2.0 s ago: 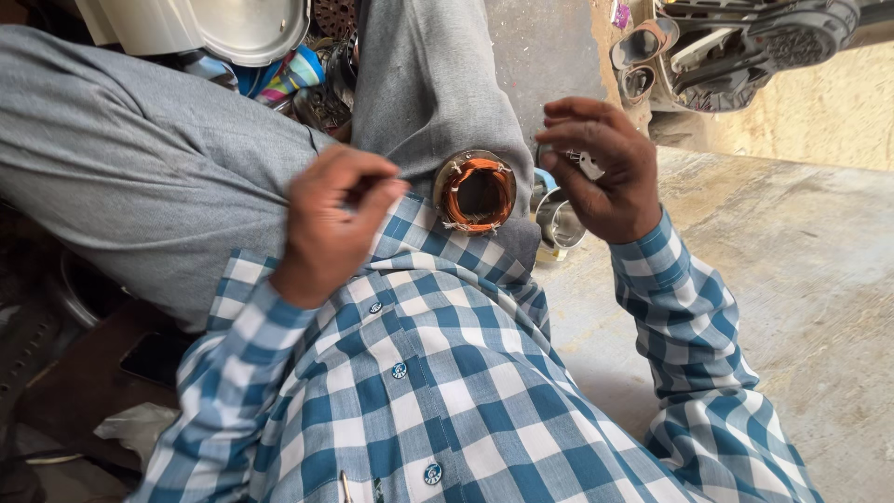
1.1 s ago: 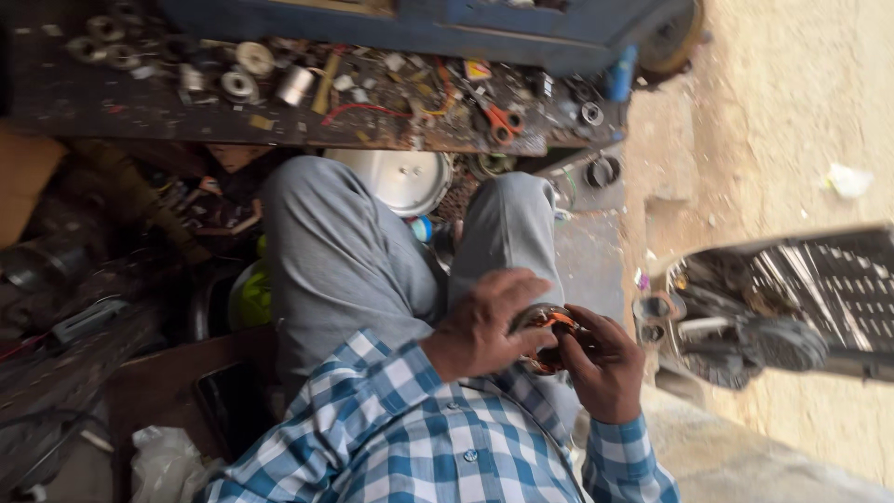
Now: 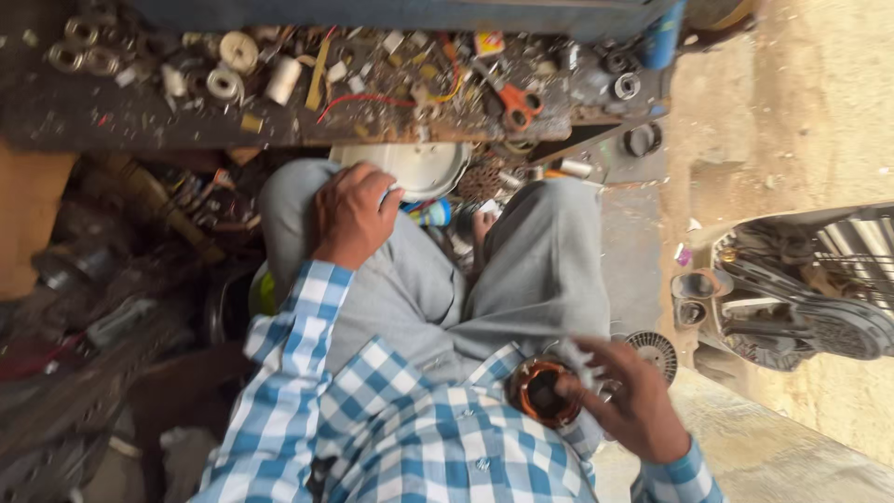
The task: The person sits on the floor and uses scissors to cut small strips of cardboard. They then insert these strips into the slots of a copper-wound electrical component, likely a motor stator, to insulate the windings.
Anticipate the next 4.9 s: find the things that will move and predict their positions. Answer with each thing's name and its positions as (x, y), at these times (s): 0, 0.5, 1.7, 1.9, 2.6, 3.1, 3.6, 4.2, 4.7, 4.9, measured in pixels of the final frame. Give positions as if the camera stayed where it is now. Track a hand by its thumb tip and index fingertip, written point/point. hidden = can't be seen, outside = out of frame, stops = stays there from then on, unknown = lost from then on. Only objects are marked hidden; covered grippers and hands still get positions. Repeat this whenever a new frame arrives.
orange-handled scissors: (507, 95) (507, 95) (517, 107) (489, 184) (485, 331) (515, 377) (537, 368) (498, 456) (685, 412) (788, 364)
large yellow insulation sheet: (161, 207) (161, 207) (144, 201) (128, 201) outside (347, 262) (493, 319) outside (212, 283) (465, 269)
left hand: (402, 191)/(392, 187) (352, 260)/(343, 254) (213, 229)/(135, 237) (218, 219)/(144, 193) outside (297, 367)/(280, 304) (387, 395)/(391, 342) (703, 197)/(854, 71) (68, 341)/(31, 307) (277, 292)/(271, 276)
right hand: (560, 385)/(572, 339) (517, 196)/(505, 182) (529, 135)/(521, 107) (499, 212)/(490, 162) (511, 356)/(480, 307) (525, 413)/(497, 353) (543, 410)/(531, 340) (522, 470)/(481, 437) (652, 442)/(699, 388) (740, 389)/(808, 342)

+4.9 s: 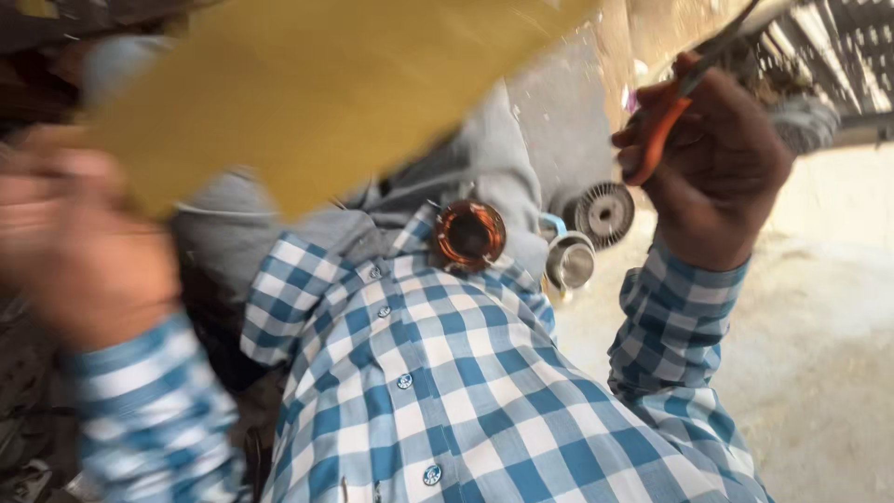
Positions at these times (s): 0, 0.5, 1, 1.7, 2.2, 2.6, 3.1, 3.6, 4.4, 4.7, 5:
orange-handled scissors: (673, 103) (708, 185) (428, 283) (560, 171) (566, 169) (576, 167) (579, 165) (552, 174) (392, 201) (367, 215) (370, 222)
large yellow insulation sheet: (335, 91) (585, 190) (510, 153) (294, 98) (183, 143) (228, 123) (257, 112) (141, 163) (209, 153) (206, 193) (201, 198)
left hand: (127, 140)/(117, 126) (417, 186)/(418, 172) (351, 173)/(349, 162) (143, 183)/(116, 154) (123, 204)/(103, 174) (227, 159)/(213, 125) (298, 163)/(279, 107) (278, 145)/(240, 105) (352, 178)/(348, 143) (388, 238)/(379, 192) (382, 260)/(370, 208)
right hand: (640, 153)/(691, 75) (662, 218)/(707, 177) (446, 322)/(411, 272) (549, 210)/(546, 157) (548, 200)/(562, 153) (559, 198)/(572, 155) (564, 191)/(578, 154) (536, 198)/(546, 159) (415, 242)/(376, 165) (407, 251)/(353, 200) (403, 246)/(349, 205)

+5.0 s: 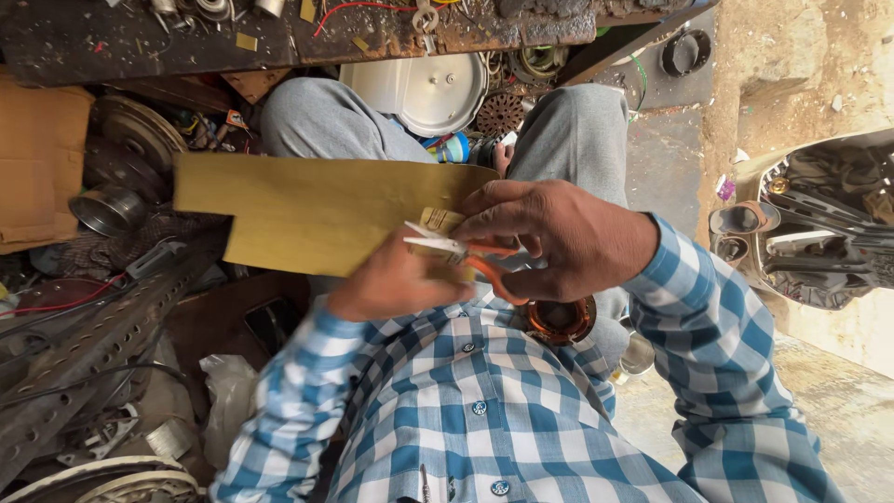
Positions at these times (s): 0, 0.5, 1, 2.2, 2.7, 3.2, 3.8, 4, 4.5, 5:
copper-wound motor stator: (560, 313) (560, 313) (560, 313) (560, 313) (560, 313) (560, 313) (560, 313) (560, 313) (560, 313) (587, 298)
orange-handled scissors: (472, 256) (482, 243) (436, 289) (434, 294) (438, 295) (438, 281) (629, 239) (631, 233) (622, 262) (654, 267)
large yellow insulation sheet: (328, 212) (286, 192) (283, 182) (309, 175) (308, 182) (325, 266) stops
small yellow insulation strip: hidden hidden hidden hidden (418, 258) (408, 257) (561, 278) (569, 271) (603, 294) (650, 282)
left hand: (469, 288)/(467, 233) (386, 205)/(387, 188) (392, 218)/(389, 196) (401, 231)/(398, 213) (405, 240)/(404, 222) (395, 232)/(396, 216) (542, 273)/(548, 259) (556, 258)/(565, 257) (586, 288)/(597, 279) (604, 301)/(625, 275)
right hand: (500, 285)/(456, 235) (491, 302)/(471, 228) (451, 333)/(422, 276) (447, 331)/(421, 282) (449, 328)/(425, 285) (442, 319)/(420, 270) (633, 265)/(638, 237) (642, 255)/(634, 231) (644, 283)/(626, 268) (661, 305)/(662, 289)

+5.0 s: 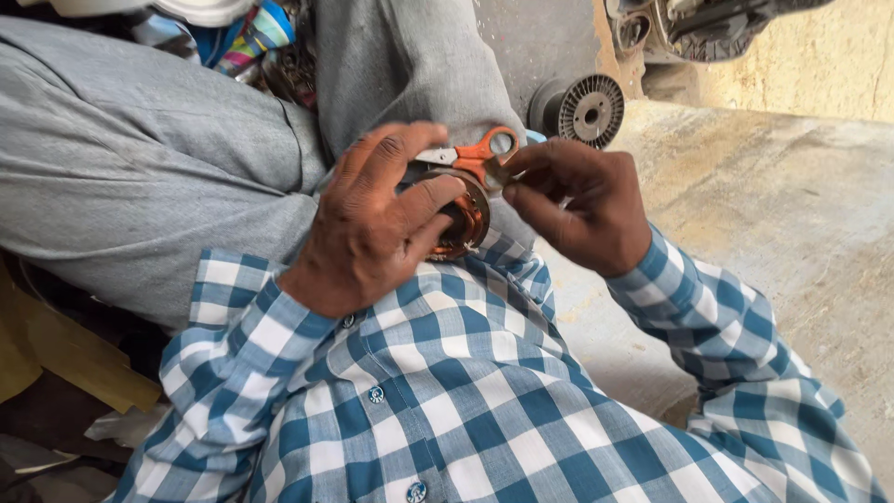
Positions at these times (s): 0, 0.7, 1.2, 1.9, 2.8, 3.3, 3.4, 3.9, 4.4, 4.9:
copper-wound motor stator: (450, 214) (466, 218) (468, 216) (452, 231) (457, 204) (454, 200) (457, 201) stops
small yellow insulation strip: (497, 172) (496, 182) (515, 179) (496, 198) (502, 198) (494, 200) (499, 202) (483, 209) (474, 206) (473, 208)
left hand: (451, 221)/(455, 184) (498, 204)/(471, 214) (495, 200)/(470, 210) (439, 212)/(445, 172) (478, 233)/(453, 234) (487, 225)/(454, 226) (482, 226)/(455, 224) (473, 222)/(450, 204) (471, 221)/(448, 197) (471, 228)/(452, 211)
right hand: (517, 194)/(512, 175) (500, 207)/(513, 200) (516, 200)/(521, 185) (498, 223)/(506, 220) (496, 220)/(504, 217) (491, 225)/(497, 217) (492, 223)/(500, 211) (492, 224)/(500, 223) (475, 220)/(490, 216) (475, 224)/(484, 223)

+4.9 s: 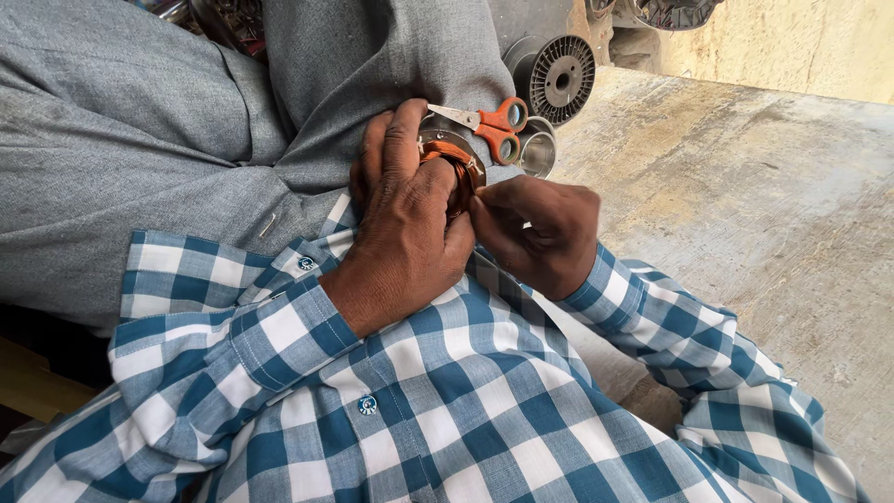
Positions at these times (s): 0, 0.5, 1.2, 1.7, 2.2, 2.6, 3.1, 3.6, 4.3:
copper-wound motor stator: (446, 172) (444, 172) (435, 191) (438, 199) (446, 199) (443, 201) (449, 199) (460, 199) (464, 196)
small yellow insulation strip: (472, 189) (463, 169) (464, 172) (462, 180) (465, 173) (468, 176) (475, 172) (477, 177) (479, 184)
left hand: (465, 210)/(443, 190) (464, 215)/(445, 196) (431, 167)/(430, 144) (452, 158)/(430, 160) (457, 163)/(438, 161) (462, 172)/(454, 158) (463, 178)/(458, 164) (466, 176)/(468, 155) (471, 182)/(472, 166)
right hand: (474, 207)/(484, 207) (477, 207)/(475, 176) (480, 195)/(467, 175) (487, 195)/(465, 178) (475, 189)/(478, 158) (483, 206)/(478, 176) (480, 195)/(480, 176) (491, 201)/(489, 195) (480, 203)/(481, 180)

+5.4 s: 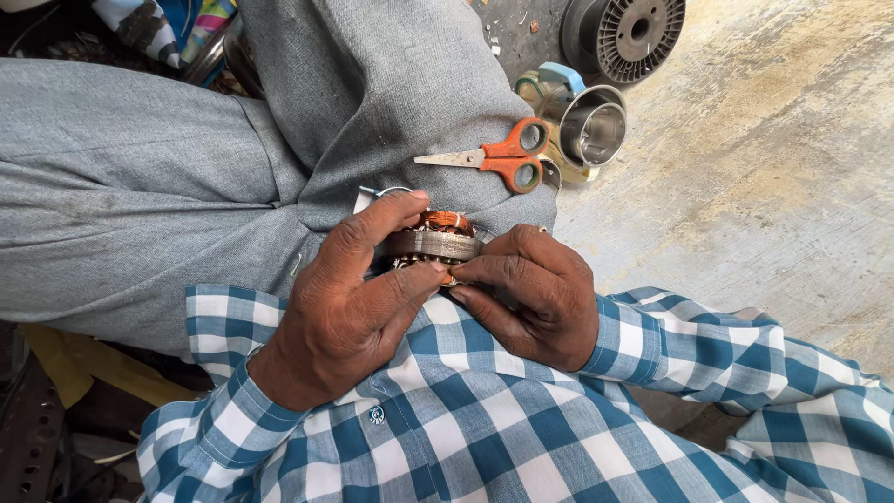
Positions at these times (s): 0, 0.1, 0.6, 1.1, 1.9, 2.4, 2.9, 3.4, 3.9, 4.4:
copper-wound motor stator: (432, 247) (433, 247) (438, 249) (440, 269) (431, 267) (431, 271) (430, 270) (410, 271) (415, 292) (380, 298)
small yellow insulation strip: (447, 267) (448, 267) (447, 237) (463, 229) (450, 221) hidden hidden hidden hidden hidden
left hand: (445, 290)/(439, 274) (441, 286)/(428, 265) (441, 254)/(429, 239) (451, 229)/(442, 220) (437, 219)/(424, 223) (440, 224)/(432, 215) (428, 230)/(437, 220) (387, 284)/(370, 231) (406, 286)/(392, 234) (311, 296)/(289, 250)
right hand: (453, 298)/(460, 270) (453, 298)/(460, 270) (468, 263)/(468, 242) (488, 258)/(475, 226) (464, 234)/(462, 220) (458, 226)/(463, 220) (460, 222)/(468, 220) (459, 231)/(463, 223) (503, 216)/(462, 210) (514, 209)/(477, 172)

